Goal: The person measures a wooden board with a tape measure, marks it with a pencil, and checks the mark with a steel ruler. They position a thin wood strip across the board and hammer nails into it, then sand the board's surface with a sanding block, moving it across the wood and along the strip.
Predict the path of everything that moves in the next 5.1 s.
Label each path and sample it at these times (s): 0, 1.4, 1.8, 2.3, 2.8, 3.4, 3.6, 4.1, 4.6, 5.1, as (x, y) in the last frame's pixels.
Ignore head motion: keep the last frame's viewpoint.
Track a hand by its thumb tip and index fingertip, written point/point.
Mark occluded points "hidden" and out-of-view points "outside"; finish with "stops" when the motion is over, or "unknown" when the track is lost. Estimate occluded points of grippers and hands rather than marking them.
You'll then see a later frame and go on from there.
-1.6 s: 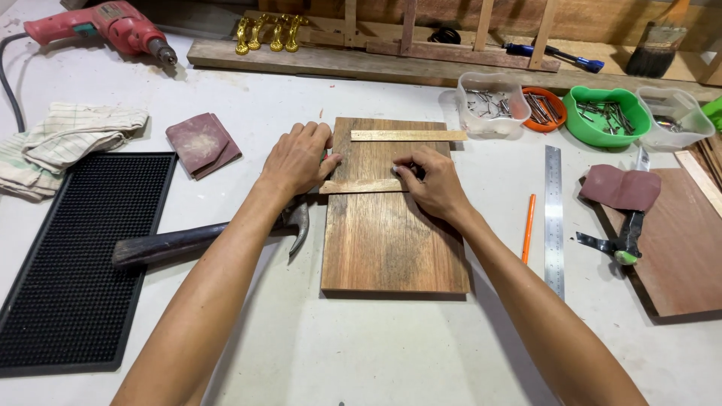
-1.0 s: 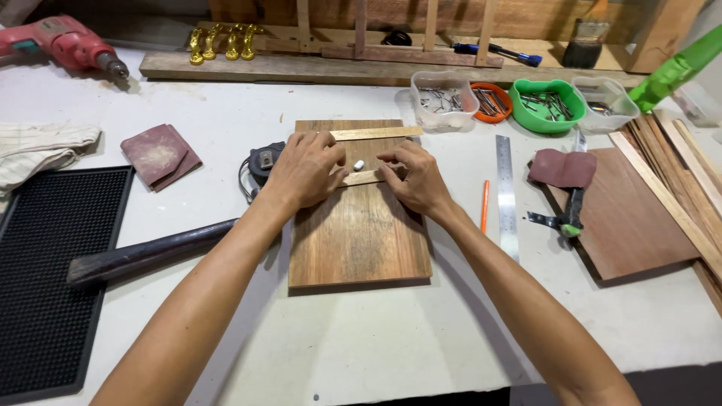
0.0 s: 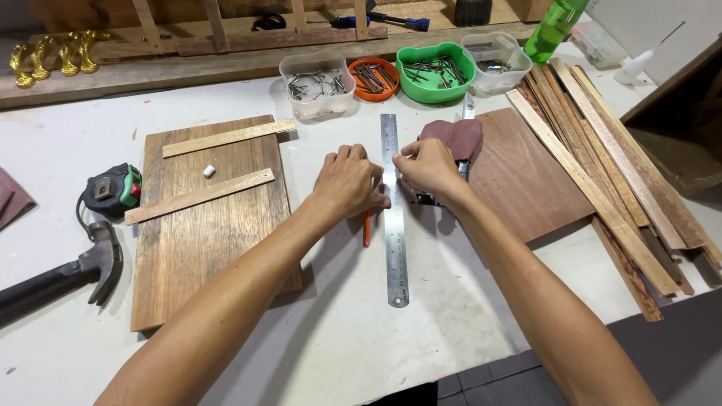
steel ruler: (393, 210) (393, 207) (297, 219) (164, 282) (185, 309) (194, 279) (191, 278) (190, 278) (194, 281) (196, 283)
small white chalk piece: (209, 171) (209, 171) (209, 171) (209, 171) (209, 171) (197, 169) (194, 167) (195, 176) (201, 181) (199, 184)
left hand: (387, 208)/(377, 185) (387, 203)/(377, 166) (268, 140)/(260, 119) (132, 189)/(107, 151) (168, 226)/(143, 168) (176, 194)/(165, 165) (177, 193)/(164, 162) (175, 193)/(162, 164) stops
right hand: (395, 158)/(400, 159) (392, 168)/(403, 148) (286, 174)/(281, 144) (168, 206)/(168, 186) (215, 194)/(215, 184) (201, 170)/(194, 164) (196, 167)/(201, 162) (200, 176)/(199, 171) (205, 179)/(203, 172) (201, 182)/(198, 176)

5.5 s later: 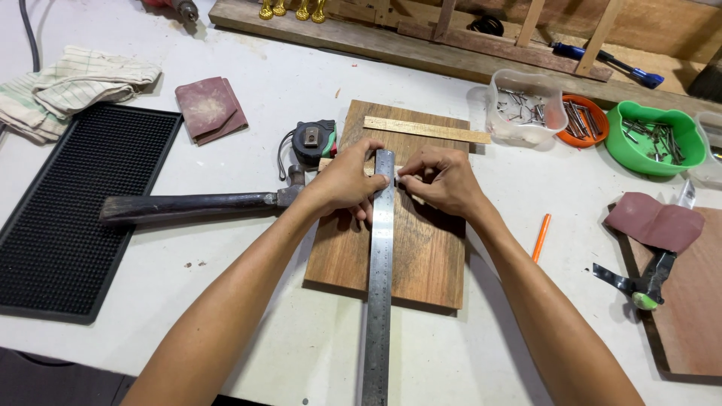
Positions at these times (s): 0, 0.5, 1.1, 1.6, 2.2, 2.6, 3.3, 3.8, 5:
steel ruler: (380, 271) (381, 271) (380, 274) (384, 269) (540, 294) (654, 352) (673, 310) (660, 318) (716, 302)
small white chalk piece: (399, 174) (398, 173) (400, 173) (410, 194) (411, 186) stops
left hand: (386, 179)/(377, 147) (385, 179)/(375, 147) (384, 183)/(375, 149) (388, 187)/(377, 146) (595, 206)/(579, 152) outside outside outside (444, 231)/(429, 225)
right hand: (404, 178)/(402, 175) (403, 177)/(400, 173) (406, 173)/(403, 166) (419, 201)/(411, 175) (585, 255)/(592, 205) outside outside outside (484, 232)/(485, 211)

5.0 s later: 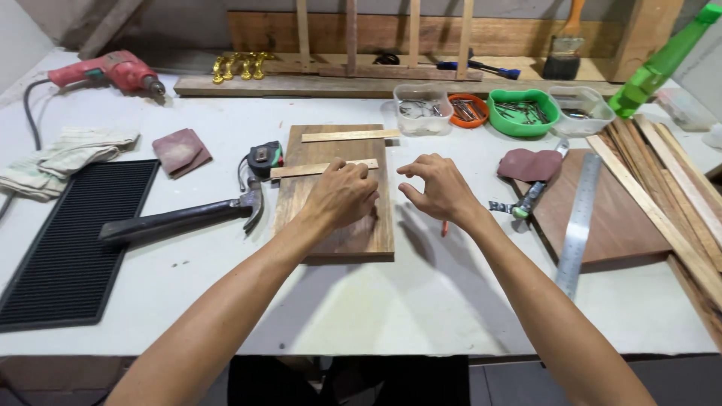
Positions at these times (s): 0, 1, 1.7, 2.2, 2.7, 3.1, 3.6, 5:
thin pale wood strip: (350, 135) (357, 140) (396, 157) (434, 165) (436, 179) stops
left hand: (376, 196)/(365, 195) (336, 147)/(333, 134) (377, 156)/(369, 163) (418, 183)/(415, 183) (418, 163)/(410, 158) (418, 92)/(414, 96) (418, 90)/(420, 91) (334, 108)/(335, 110)
right hand: (403, 188)/(400, 174) (375, 143)/(371, 135) (432, 150)/(420, 141) (451, 176)/(440, 161) (447, 164)/(448, 152) (449, 104)/(448, 99) (431, 104)/(430, 99) (338, 110)/(340, 98)

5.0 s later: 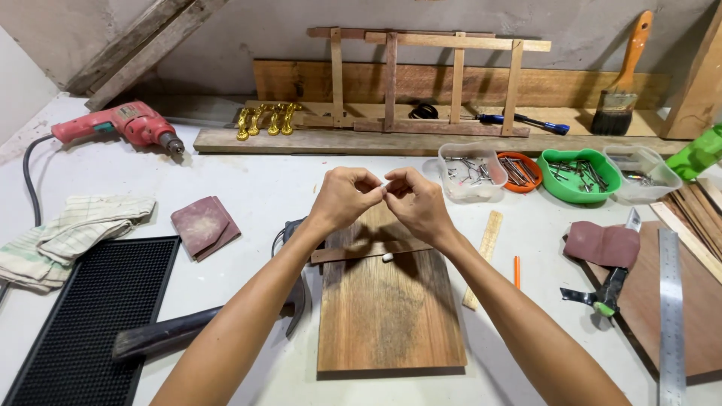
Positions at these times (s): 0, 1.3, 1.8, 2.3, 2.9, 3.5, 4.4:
claw hammer with dark handle: (192, 327) (192, 327) (192, 327) (192, 327) (192, 327) (210, 319) (245, 279)
small steel nail: (385, 187) (384, 188) (384, 187) (380, 189) (373, 200) (373, 200) hidden
left hand: (382, 190)/(381, 190) (382, 186)/(377, 188) (373, 174)/(370, 184) (368, 177)/(369, 179) (245, 257)/(240, 237) (219, 340)/(207, 313) (288, 283)/(271, 265)
right hand: (386, 192)/(388, 178) (386, 193)/(385, 190) (383, 198)/(381, 183) (389, 194)/(378, 180) (268, 259)/(245, 238) (251, 322)/(244, 298) (304, 269)/(307, 258)

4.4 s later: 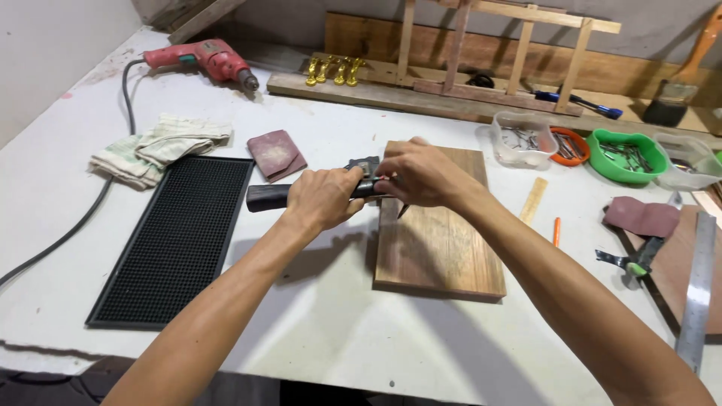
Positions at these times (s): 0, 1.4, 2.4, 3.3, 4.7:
claw hammer with dark handle: (327, 192) (383, 158) (417, 115) (406, 144) (403, 150)
left hand: (360, 203)/(348, 185) (410, 139)/(405, 145) (434, 110)/(436, 70) (425, 140)/(432, 117) (419, 146)/(428, 123)
right hand: (380, 189)/(382, 181) (434, 143)/(434, 144) (432, 148)/(433, 147) (433, 150)/(432, 146) (431, 155)/(433, 153)

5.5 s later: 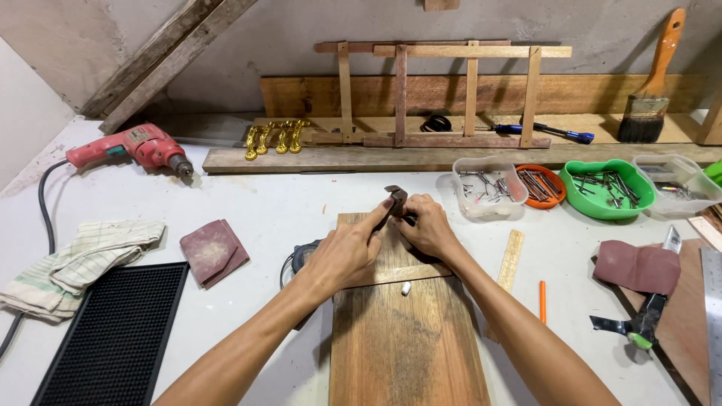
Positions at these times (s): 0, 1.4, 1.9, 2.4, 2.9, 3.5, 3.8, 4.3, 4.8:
thin wood strip with a small hole: (389, 275) (389, 275) (389, 275) (389, 275) (356, 293) (393, 285) (396, 292) (407, 282) (407, 281)
claw hammer with dark handle: (352, 248) (335, 248) (228, 308) (207, 336) (201, 345) stops
left hand: (376, 235)/(385, 199) (353, 236)/(350, 208) (254, 299)/(252, 274) (234, 325)/(228, 302) (342, 312)/(339, 286) (378, 301)/(378, 291) (394, 303)/(390, 282) (414, 315)/(396, 255) (416, 315)/(398, 255)
right hand: (395, 222)/(399, 219) (407, 210)/(397, 203) (318, 269)/(295, 247) (299, 300)/(276, 276) (374, 291)/(362, 271) (422, 293)/(410, 272) (412, 329)/(402, 257) (414, 349)/(408, 247) (426, 295)/(417, 265)

